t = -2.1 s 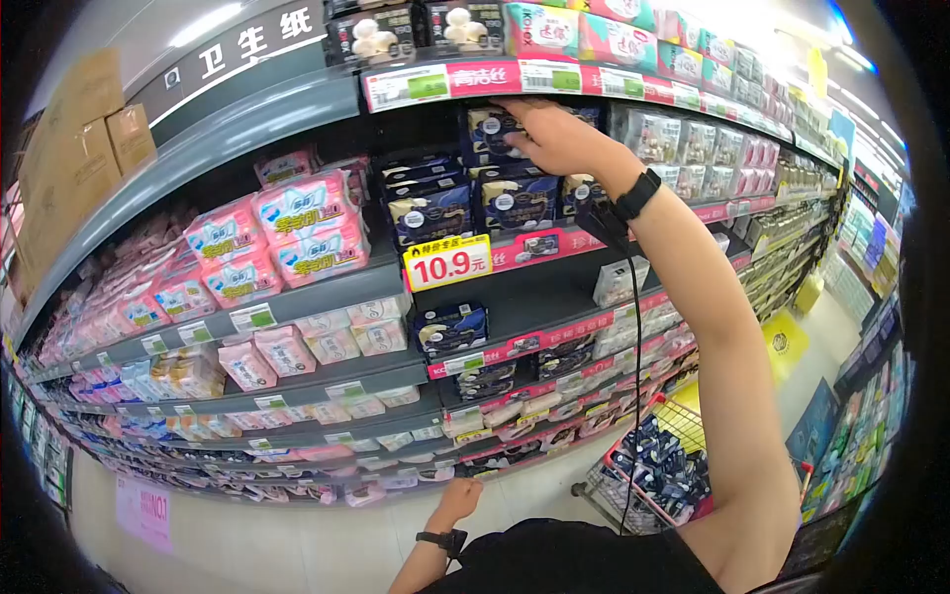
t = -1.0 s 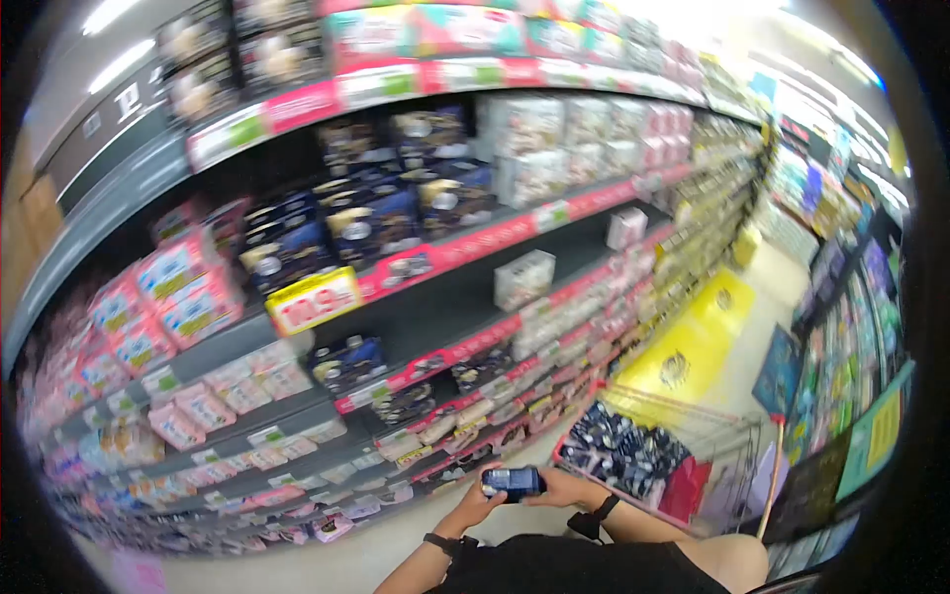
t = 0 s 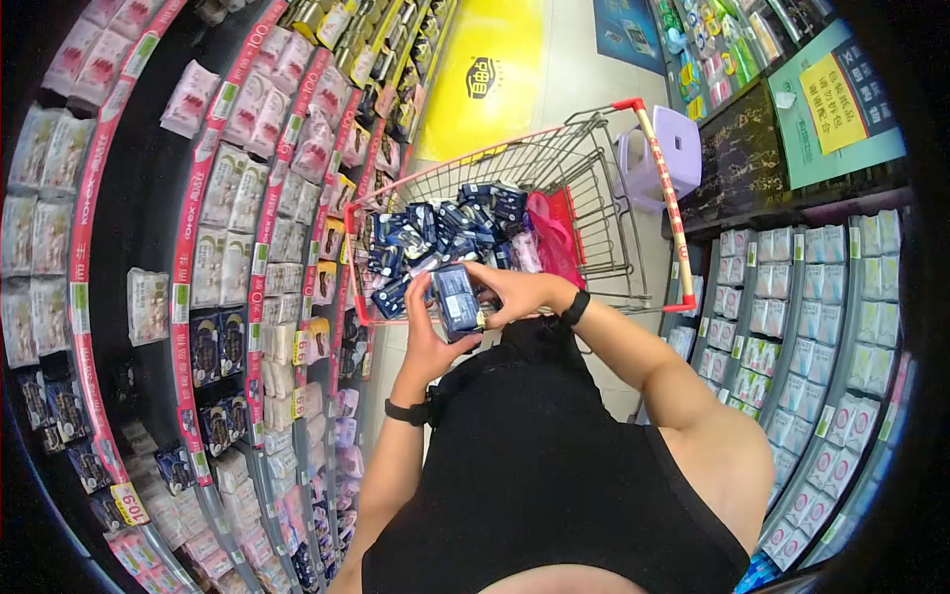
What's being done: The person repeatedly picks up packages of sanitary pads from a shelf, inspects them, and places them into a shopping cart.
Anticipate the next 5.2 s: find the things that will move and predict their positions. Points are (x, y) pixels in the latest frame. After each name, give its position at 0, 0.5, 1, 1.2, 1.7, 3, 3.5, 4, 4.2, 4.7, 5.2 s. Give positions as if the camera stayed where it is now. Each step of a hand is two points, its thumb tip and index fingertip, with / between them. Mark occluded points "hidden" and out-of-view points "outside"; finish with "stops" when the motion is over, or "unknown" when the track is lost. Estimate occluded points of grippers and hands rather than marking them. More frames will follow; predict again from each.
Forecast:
dark blue sanitary pad pack: (456, 300) (422, 302) (427, 283) (432, 274) (435, 261) (427, 282) (426, 290) (399, 297) (399, 297) hidden hidden
left hand: (478, 333)/(428, 276) (476, 313)/(403, 275) (443, 292)/(413, 286) (446, 282)/(420, 282) (454, 278)/(434, 270) (415, 289)/(420, 242) (425, 295)/(420, 254) (385, 331)/(369, 316) (371, 363)/(362, 354) (330, 439)/(327, 451) (320, 487)/(323, 494)
right hand: (487, 328)/(448, 266) (474, 318)/(448, 280) (490, 273)/(480, 234) (489, 276)/(484, 238) (500, 264)/(496, 230) (479, 293)/(470, 281) (469, 308)/(449, 262) (445, 311)/(444, 363) (415, 347)/(424, 386) (301, 452)/(296, 424) (69, 453)/(59, 438)

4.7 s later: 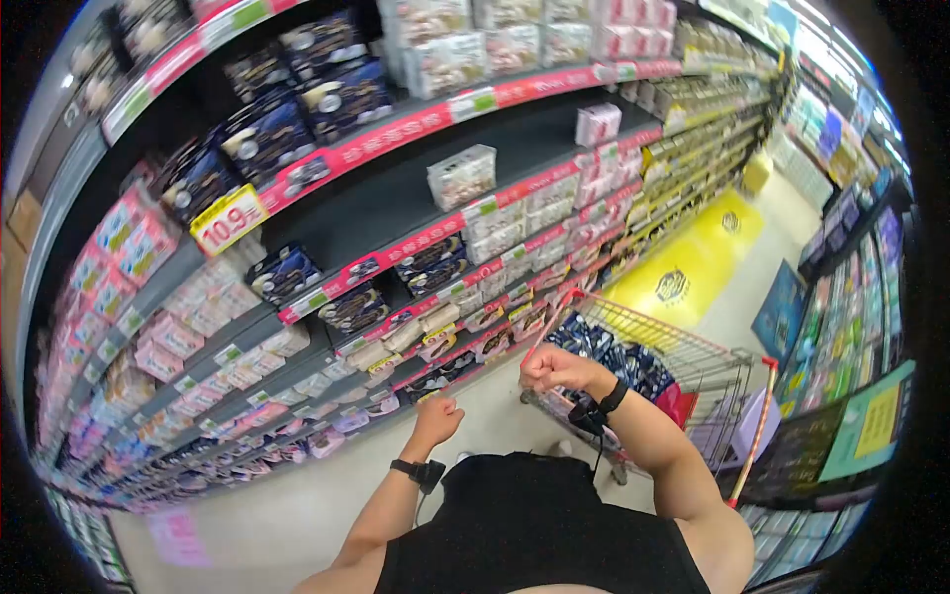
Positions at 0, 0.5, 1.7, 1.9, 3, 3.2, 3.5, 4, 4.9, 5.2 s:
dark blue sanitary pad pack: (322, 45) (322, 45) (306, 48) (314, 48) (419, 79) (379, 95) (392, 102) (439, 412) (433, 397) (395, 408)
left hand: (460, 412)/(444, 418) (377, 436)/(367, 443) (389, 440)/(382, 443) (404, 436)/(398, 439) (422, 439)/(417, 442) (417, 441)/(409, 444) (408, 437)/(403, 440) (426, 432)/(402, 382) (436, 420)/(420, 384) (401, 431)/(382, 399)
right hand: (536, 392)/(553, 371) (344, 102)/(360, 85) (302, 59)/(333, 21) (311, 63)/(336, 17) (408, 113)/(443, 85) (376, 115)/(416, 86) (388, 128)/(424, 95) (452, 382)/(435, 388) (374, 202)/(362, 137) (313, 130)/(288, 57)

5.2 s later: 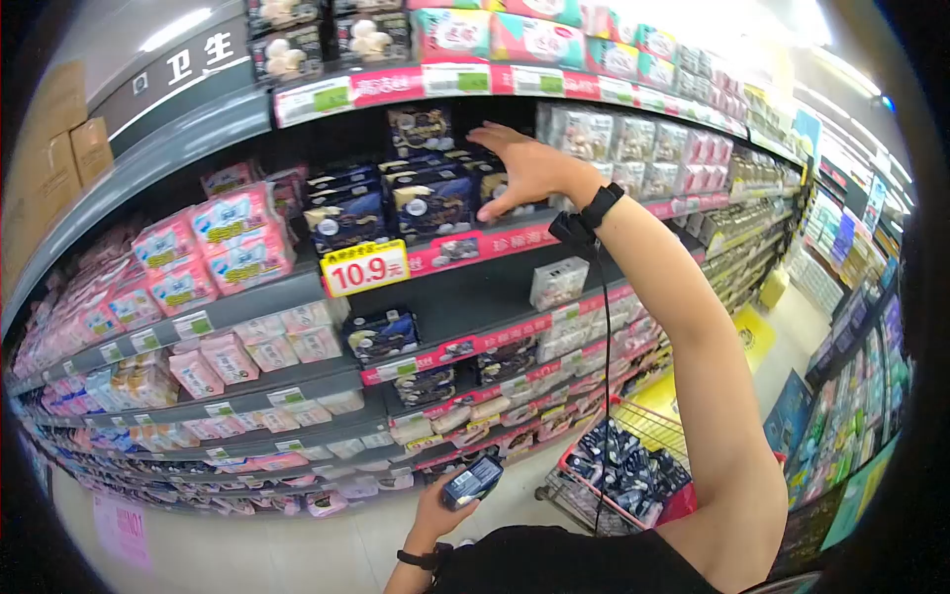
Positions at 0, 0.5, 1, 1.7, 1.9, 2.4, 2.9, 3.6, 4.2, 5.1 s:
dark blue sanitary pad pack: (472, 481) (432, 485) (454, 482) (468, 484) (488, 475) (603, 473) (636, 455) (615, 461) (593, 479) (585, 484)
left hand: (480, 502)/(463, 471) (440, 506)/(424, 476) (457, 502)/(447, 471) (472, 504)/(459, 473) (495, 497)/(477, 463) (605, 498)/(597, 456) (640, 488)/(622, 431) (588, 480)/(574, 461) (598, 495)/(588, 465) (589, 498)/(581, 469)
right hand: (489, 213)/(475, 135) (477, 212)/(470, 139) (470, 210)/(471, 149) (495, 268)/(496, 188) (564, 416)/(533, 364) (623, 477)/(621, 452) (641, 499)/(657, 442) (645, 473)/(639, 446) (719, 450)/(676, 439) (816, 461)/(790, 452)

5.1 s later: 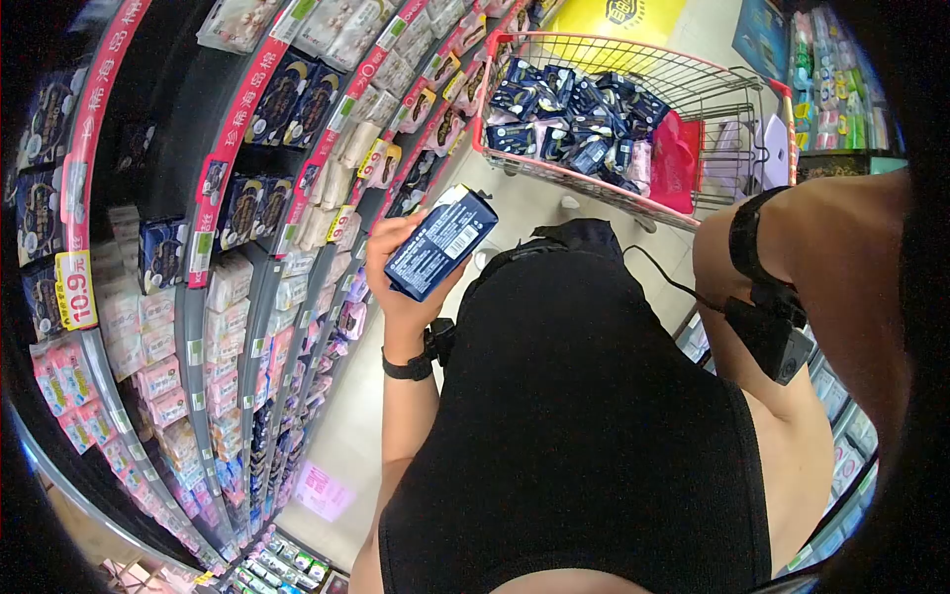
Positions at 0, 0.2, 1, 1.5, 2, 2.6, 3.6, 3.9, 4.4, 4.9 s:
dark blue sanitary pad pack: (441, 242) (437, 246) (442, 234) (442, 235) (456, 228) (460, 205) (652, 122) (657, 121) (643, 138) (625, 85)
left hand: (468, 253)/(411, 229) (463, 255)/(410, 234) (465, 247)/(413, 222) (462, 243)/(411, 218) (472, 243)/(427, 214) (489, 234)/(423, 190) (603, 121)/(608, 122) (630, 140)/(623, 123) (603, 106)/(607, 134) (491, 137)/(512, 143)

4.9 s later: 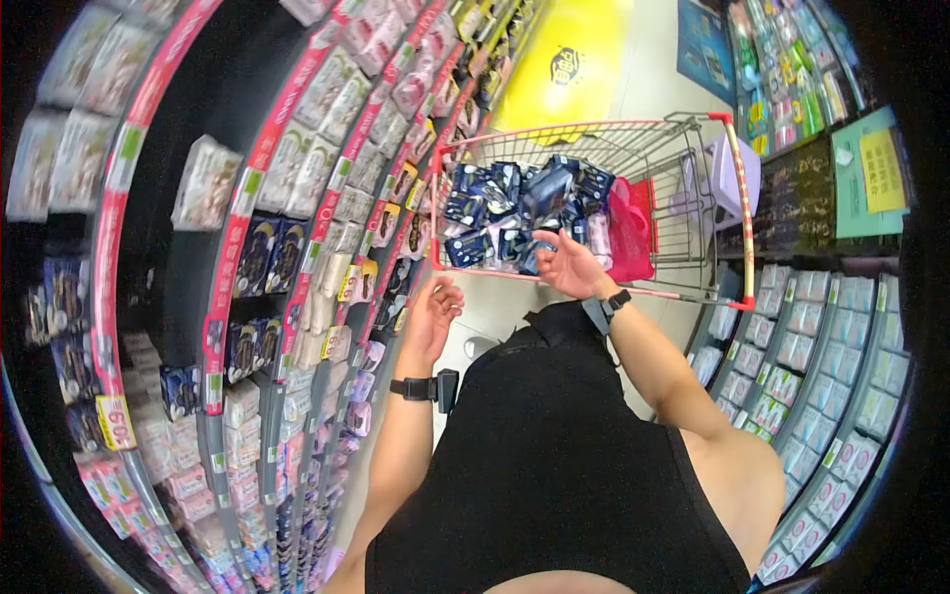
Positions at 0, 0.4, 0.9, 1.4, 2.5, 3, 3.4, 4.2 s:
dark blue sanitary pad pack: (36, 315) (36, 315) (36, 315) (34, 316) (165, 371) (392, 385) (393, 363) (555, 254)
left hand: (430, 281)/(449, 281) (355, 355)/(368, 353) (309, 442)/(314, 439) (326, 477)/(331, 475) (326, 389)/(334, 392) (376, 417)/(350, 382) (379, 379)/(367, 356) (555, 271)/(543, 239)
right hand: (562, 228)/(536, 235) (421, 263)/(401, 284) (63, 411)/(37, 386) (41, 346)/(22, 306) (174, 407)/(148, 371) (386, 365)/(394, 371) (396, 333)/(393, 335) (573, 288)/(566, 229)

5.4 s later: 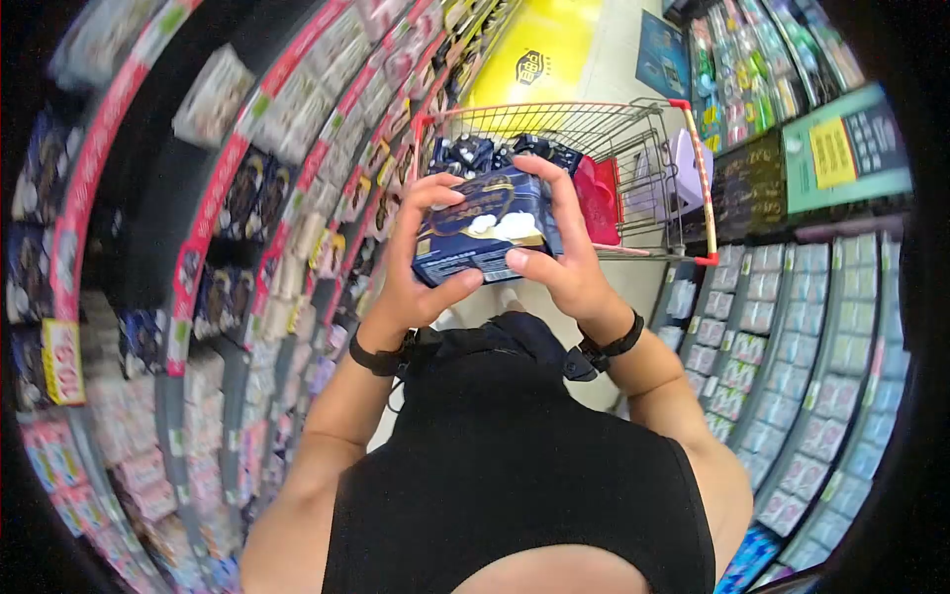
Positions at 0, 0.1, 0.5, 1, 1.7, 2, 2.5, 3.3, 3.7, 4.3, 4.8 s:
dark blue sanitary pad pack: (485, 226) (462, 249) (454, 290) (510, 274) (599, 222) (660, 212) (650, 188) (631, 162) (600, 159) (558, 186) hidden
left hand: (482, 275)/(458, 194) (462, 296)/(440, 222) (427, 318)/(437, 240) (493, 304)/(478, 240) (557, 214)/(545, 184) (665, 252)/(626, 164) (625, 180)/(605, 146) (596, 175)/(592, 180) (588, 174)/(577, 165) (517, 174)/(519, 173) (397, 250)/(405, 247)
right hand: (503, 262)/(519, 163) (484, 280)/(501, 193) (507, 319)/(497, 263) (550, 315)/(573, 256) (633, 264)/(637, 209) (678, 198)/(658, 184) (673, 197)/(674, 167) (660, 161)/(666, 136) (616, 166)/(607, 171) (592, 166)/(587, 179) (423, 234)/(444, 247)

